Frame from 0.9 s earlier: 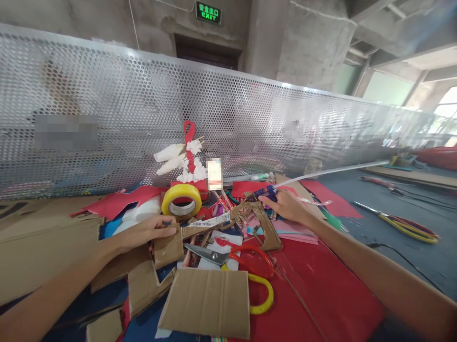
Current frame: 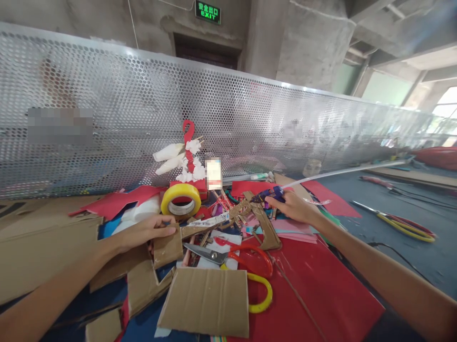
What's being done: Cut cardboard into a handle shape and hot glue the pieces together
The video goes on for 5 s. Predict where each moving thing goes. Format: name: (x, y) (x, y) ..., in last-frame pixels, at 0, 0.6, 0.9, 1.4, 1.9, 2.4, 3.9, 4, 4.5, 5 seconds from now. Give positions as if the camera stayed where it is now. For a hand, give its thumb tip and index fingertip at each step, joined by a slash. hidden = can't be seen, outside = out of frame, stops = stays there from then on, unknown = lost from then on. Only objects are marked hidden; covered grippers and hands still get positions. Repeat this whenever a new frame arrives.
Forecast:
blue hot glue gun: (273, 194) (271, 195) (270, 195) (275, 199) (272, 200) (270, 202) (265, 195) (264, 197) (262, 198) (256, 201)
right hand: (266, 198)/(277, 209) (264, 199)/(275, 208) (263, 199)/(274, 207) (267, 205)/(282, 215) (265, 204)/(283, 214) (262, 207)/(281, 216) (258, 199)/(272, 208) (258, 201)/(271, 210) (255, 203)/(268, 212) (249, 206)/(265, 215)

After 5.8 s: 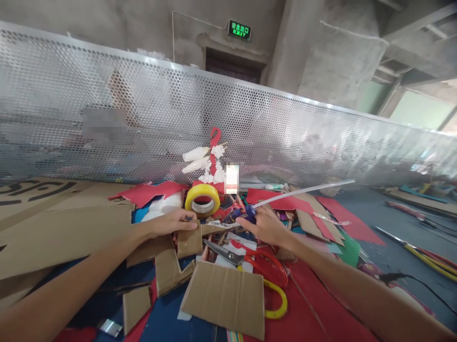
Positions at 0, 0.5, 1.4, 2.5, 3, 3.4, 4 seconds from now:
cardboard handle piece with square base: (190, 240) (190, 242) (185, 219) (171, 213) (168, 214) (166, 215) hidden
blue hot glue gun: (246, 215) (234, 219) (285, 209) (271, 231) stops
narrow cardboard strip with looped end: hidden hidden (227, 228) (227, 228) (192, 234) (192, 233) (215, 211)
left hand: (200, 226)/(191, 229) (199, 228)/(192, 230) (189, 205)/(185, 209) (176, 202)/(168, 206) (173, 202)/(168, 205) (173, 202)/(172, 206) unknown
right hand: (238, 219)/(249, 228) (225, 226)/(235, 234) (287, 218)/(286, 227) (281, 247)/(290, 249) (210, 239)/(206, 231) (211, 238)/(206, 230) (240, 213)/(227, 213)

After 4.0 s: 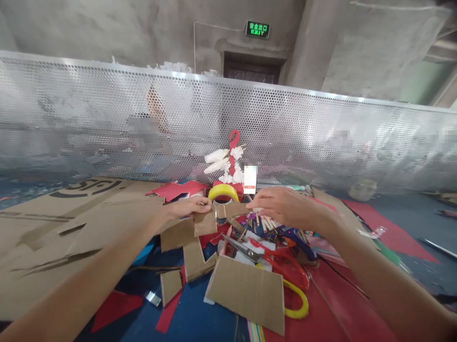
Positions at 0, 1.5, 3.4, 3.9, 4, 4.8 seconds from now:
cardboard handle piece with square base: hidden (188, 211) (183, 225) stops
right hand: (259, 212)/(246, 211) (261, 204)/(255, 198) (260, 205)/(256, 205) (262, 205)/(257, 204) (262, 205)/(258, 205) (262, 204)/(257, 201)

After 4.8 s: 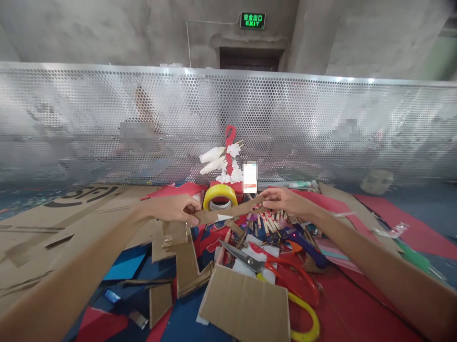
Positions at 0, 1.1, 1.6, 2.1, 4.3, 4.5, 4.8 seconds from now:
cardboard handle piece with square base: (176, 232) (181, 233) (199, 208) (231, 215) (219, 220) (219, 220) (222, 223)
blue hot glue gun: (296, 237) (296, 237) (296, 237) hidden (306, 245) (299, 240) (299, 238)
narrow cardboard strip with looped end: (231, 211) (238, 204) (223, 158) (206, 164) (187, 174) (186, 173) (187, 178)
left hand: (200, 226)/(197, 223) (208, 221)/(201, 220) (211, 191)/(210, 188) (229, 197)/(229, 194) (215, 208)/(218, 209) stops
right hand: (261, 205)/(256, 201) (260, 201)/(259, 191) (260, 194)/(258, 189) (245, 220)/(248, 221) (296, 253)/(300, 238) (300, 259)/(301, 245) (306, 257)/(317, 250)

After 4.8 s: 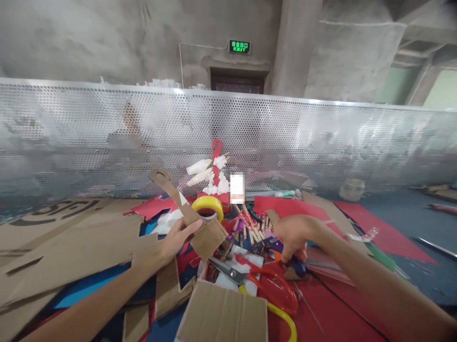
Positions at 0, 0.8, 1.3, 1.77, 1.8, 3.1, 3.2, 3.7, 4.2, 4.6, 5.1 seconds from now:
cardboard handle piece with square base: (206, 236) (202, 233) (200, 234) (202, 234) (202, 234) (208, 221) (208, 221) (209, 223) (210, 226) (211, 226) (210, 222)
blue hot glue gun: (280, 247) (248, 219) (228, 215) (232, 215) (231, 214) (237, 216) (237, 216) (237, 218) (237, 217) (238, 217) (235, 222)
narrow cardboard strip with looped end: (172, 191) (162, 198) (163, 196) (161, 196) (161, 197) (149, 217) (147, 221) (148, 222) (150, 220) stops
left hand: (202, 222)/(205, 222) (197, 219)/(200, 221) (196, 219)/(197, 219) (195, 220)/(194, 220) (194, 220)/(194, 220) (195, 217)/(196, 219) (196, 219)/(197, 219) (199, 221)/(198, 222) stops
right hand: (288, 266)/(297, 258) (248, 228)/(249, 226) (226, 229)/(229, 233) (230, 236)/(224, 227) (230, 237)/(225, 226) (237, 218)/(232, 234) (236, 218)/(232, 234) (236, 220)/(233, 236) (235, 218)/(236, 238) (235, 219)/(238, 239) (231, 225)/(240, 246)

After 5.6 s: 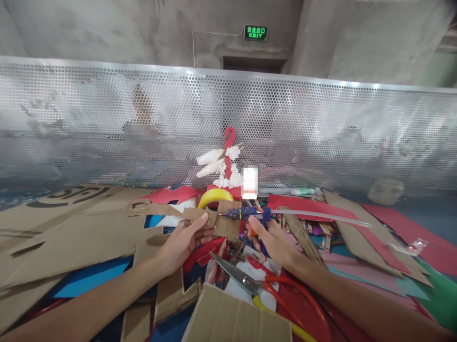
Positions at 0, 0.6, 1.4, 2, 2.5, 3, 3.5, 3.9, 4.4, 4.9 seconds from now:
blue hot glue gun: (253, 215) (251, 218) (254, 214) (250, 218) (257, 208) (259, 206) (254, 214) (253, 216) (252, 217) (250, 223)
right hand: (250, 217)/(250, 237) (246, 222)/(255, 245) (251, 216)/(250, 236) (246, 221)/(252, 242) (251, 215)/(257, 229) (252, 213)/(256, 225) (247, 220)/(252, 230) (247, 222)/(248, 229) (245, 223)/(250, 232) (243, 229)/(244, 234)

